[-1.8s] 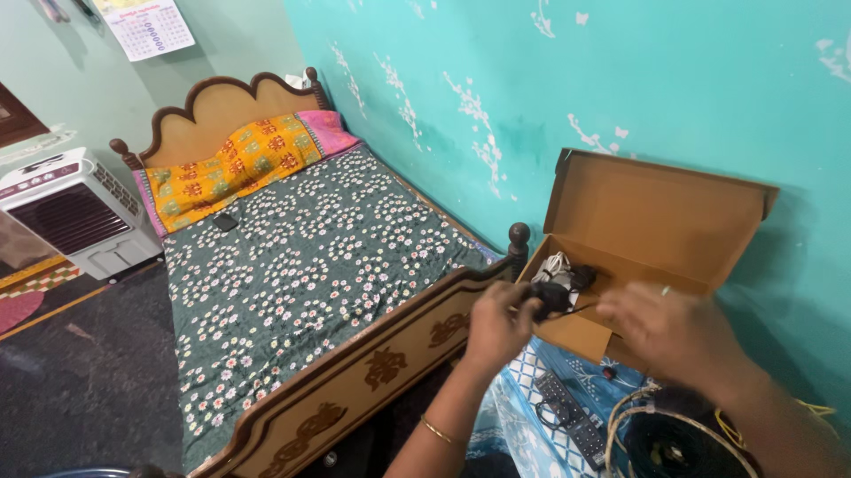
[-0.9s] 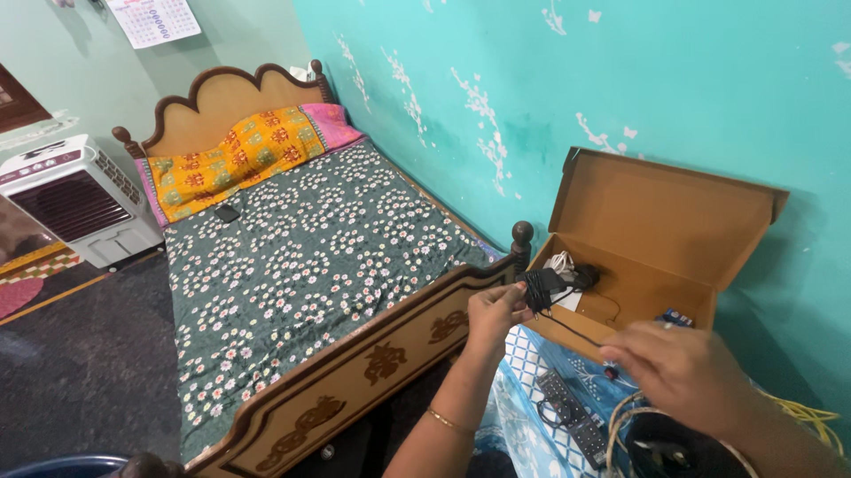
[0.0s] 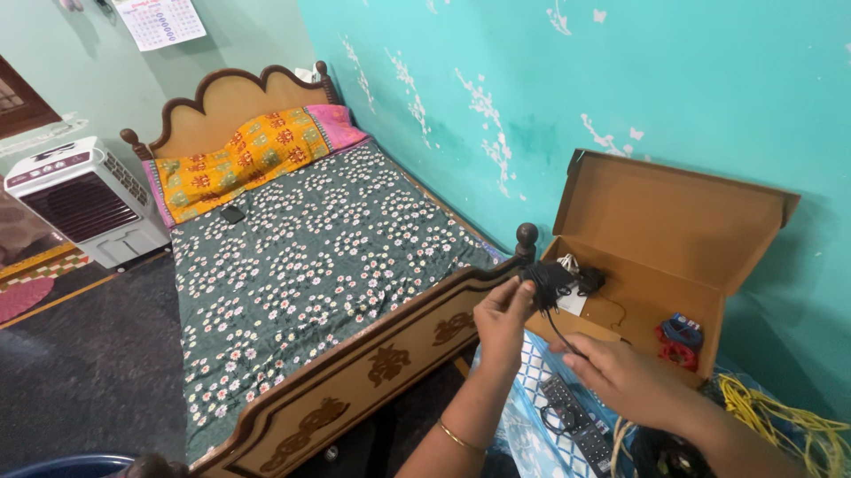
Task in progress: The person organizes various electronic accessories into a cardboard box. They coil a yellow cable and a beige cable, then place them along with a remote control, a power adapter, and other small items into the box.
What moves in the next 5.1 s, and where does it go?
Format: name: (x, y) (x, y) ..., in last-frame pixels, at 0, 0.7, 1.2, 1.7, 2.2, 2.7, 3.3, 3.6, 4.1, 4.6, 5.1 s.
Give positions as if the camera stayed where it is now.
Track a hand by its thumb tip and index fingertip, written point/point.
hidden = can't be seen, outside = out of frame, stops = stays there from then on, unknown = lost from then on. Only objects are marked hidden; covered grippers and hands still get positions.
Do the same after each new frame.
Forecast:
black power adapter with cord: (547, 283) (585, 302) (564, 301) (607, 341) (613, 331) (579, 303) (575, 300) (577, 303) (591, 314) (599, 322) (587, 315)
left hand: (527, 285)/(525, 277) (575, 325)/(558, 307) (552, 317)/(538, 305) (604, 380)/(591, 379) (599, 368)/(557, 299) (552, 294)/(565, 276) (577, 312)/(564, 274) (590, 324)/(570, 279) (601, 339)/(586, 290) (609, 343)/(587, 292) (584, 313)/(575, 288)
right hand: (569, 358)/(560, 348) (606, 355)/(603, 347) (654, 334)/(650, 319) (600, 316)/(603, 298) (615, 290)/(614, 289) (628, 309)/(641, 298) (610, 332)/(615, 314) (608, 323)/(614, 307) (610, 323)/(615, 302) (614, 322)/(623, 314) (598, 329)/(602, 293)

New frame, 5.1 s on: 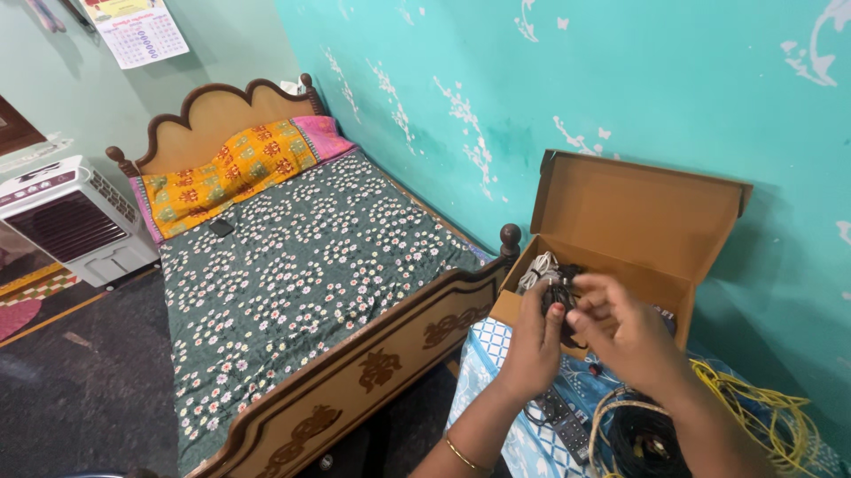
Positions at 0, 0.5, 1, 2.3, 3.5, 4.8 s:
black power adapter with cord: (558, 305) (574, 319) (595, 327) (590, 293) stops
black remote control: (565, 424) (565, 424) (565, 424) (565, 424) (561, 430) (582, 303)
left hand: (558, 305)/(550, 282) (576, 329)/(567, 288) (581, 331)/(584, 304) (567, 366)/(568, 331) (527, 359)/(523, 339) (546, 280)/(546, 271)
right hand: (571, 320)/(575, 286) (591, 317)/(593, 298) (603, 290)/(601, 275) (582, 308)/(599, 284) (538, 398)/(549, 380) (590, 346)/(590, 336)

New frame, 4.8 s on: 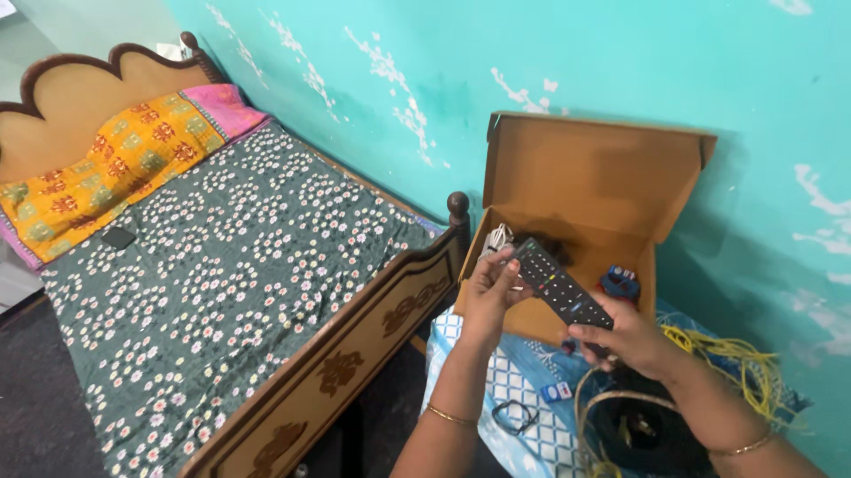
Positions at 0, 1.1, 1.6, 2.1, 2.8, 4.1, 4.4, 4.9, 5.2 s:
black remote control: (561, 288) (518, 295) (519, 291) (520, 289) (573, 245) (517, 291) (523, 296) (532, 295) (532, 291)
left hand: (516, 265)/(513, 251) (516, 329)/(527, 301) (535, 338)/(531, 305) (504, 334)/(508, 321) (512, 323)/(523, 249) (516, 327)/(506, 285) (522, 330)/(509, 289) (511, 332)/(513, 277) (514, 328)/(510, 291)
right hand: (573, 331)/(569, 316) (544, 308)/(533, 292) (550, 307)/(537, 290) (546, 308)/(547, 296) (595, 273)/(597, 253) (533, 299)/(522, 284) (540, 298)/(522, 287) (555, 296)/(547, 280) (564, 300)/(557, 280)

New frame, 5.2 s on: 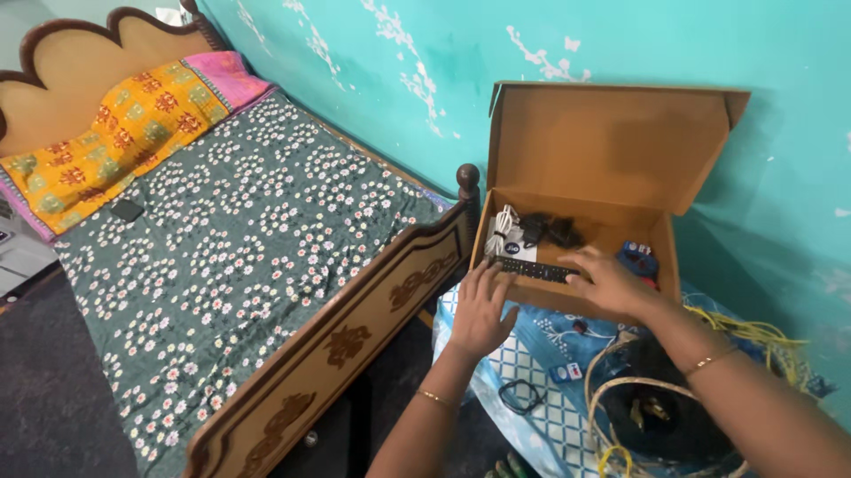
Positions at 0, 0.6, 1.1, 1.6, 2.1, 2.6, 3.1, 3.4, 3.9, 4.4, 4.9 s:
small black coiled cable: (520, 396) (523, 396) (569, 317) (586, 263) (601, 260) (634, 271) (633, 262) (623, 266) (638, 261) hidden hidden
small blue and white packet: (566, 373) (557, 368) (634, 227) (633, 229) stops
small dark red and black piece: (580, 327) hidden hidden hidden hidden hidden hidden hidden hidden (595, 279) (614, 264)
left hand: (517, 310)/(513, 272) (518, 411)/(526, 378) (578, 306)/(575, 302) (578, 261)/(581, 256) (588, 258)/(598, 251) (623, 270)/(631, 273) (619, 286)/(612, 273) (630, 317)/(628, 304) (577, 325)/(578, 316) (593, 288)/(587, 269) (612, 273)/(609, 255)
right hand: (569, 280)/(562, 260) (565, 377)/(554, 362) (634, 240)/(635, 219) (617, 248)/(615, 246) (617, 252)/(599, 249) (676, 207)/(662, 213) (640, 261)/(637, 243) (636, 289)/(632, 270) (631, 295)/(628, 283) (630, 294)/(617, 272) (631, 273)/(620, 257)

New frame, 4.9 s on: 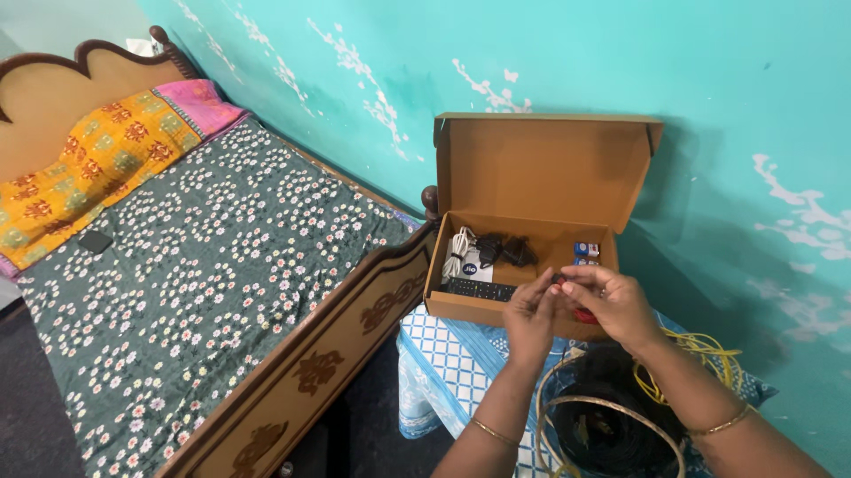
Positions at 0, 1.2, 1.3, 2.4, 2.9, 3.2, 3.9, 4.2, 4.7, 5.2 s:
small dark red and black piece: (558, 280) (557, 262) (558, 257) (587, 246) hidden hidden hidden hidden hidden hidden
long yellow cable: (691, 361) (691, 361) (691, 361) (691, 361) (691, 361) (691, 361) (672, 370) (693, 340) (631, 307) (508, 324)
left hand: (556, 289)/(554, 271) (537, 285)/(530, 271) (533, 292)/(524, 283) (528, 293)/(524, 286) (474, 260)/(472, 262) (522, 266)/(517, 265) (578, 295)/(571, 287) (575, 315)/(567, 303) (567, 265)/(558, 265) (433, 256)/(437, 259)
right hand: (572, 288)/(564, 273) (570, 258)/(562, 259) (570, 253)/(562, 254) (596, 254)/(591, 249) (584, 281)/(578, 279) (602, 268)/(599, 267) (635, 369)/(642, 322) (684, 340)/(683, 296) (718, 242)/(726, 234) (679, 239)/(675, 222)

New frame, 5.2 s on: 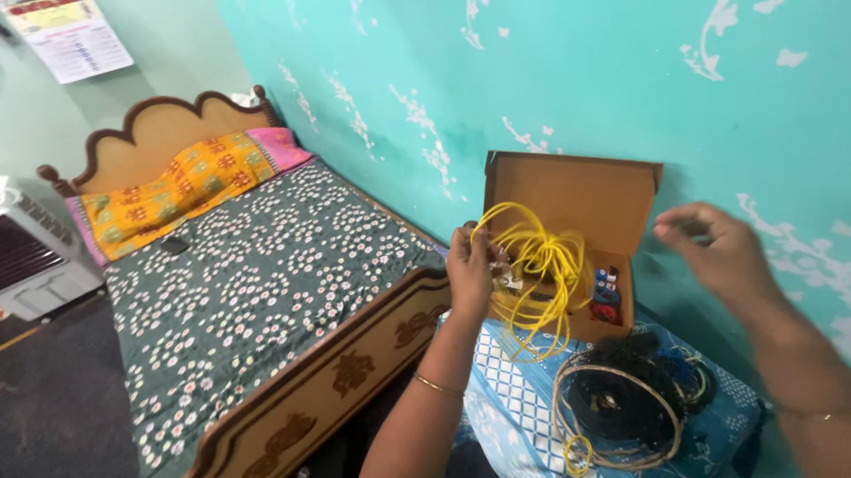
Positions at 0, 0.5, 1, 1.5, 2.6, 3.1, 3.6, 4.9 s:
long yellow cable: (535, 276) (547, 297) (552, 282) (472, 260) (447, 236) (483, 233) (414, 234) (493, 238)
left hand: (481, 235)/(484, 239) (505, 265)/(512, 267) (307, 321)/(313, 317) (394, 252)/(368, 246) (426, 194)/(438, 194) (411, 228)/(421, 239) (372, 176)/(389, 196) (474, 274)/(479, 276)
right hand: (661, 230)/(659, 222) (566, 269)/(555, 262) (775, 206)/(762, 188) (523, 191)/(500, 173) (486, 215)/(486, 199) (577, 174)/(559, 177) (458, 302)/(456, 308) (582, 197)/(568, 152)

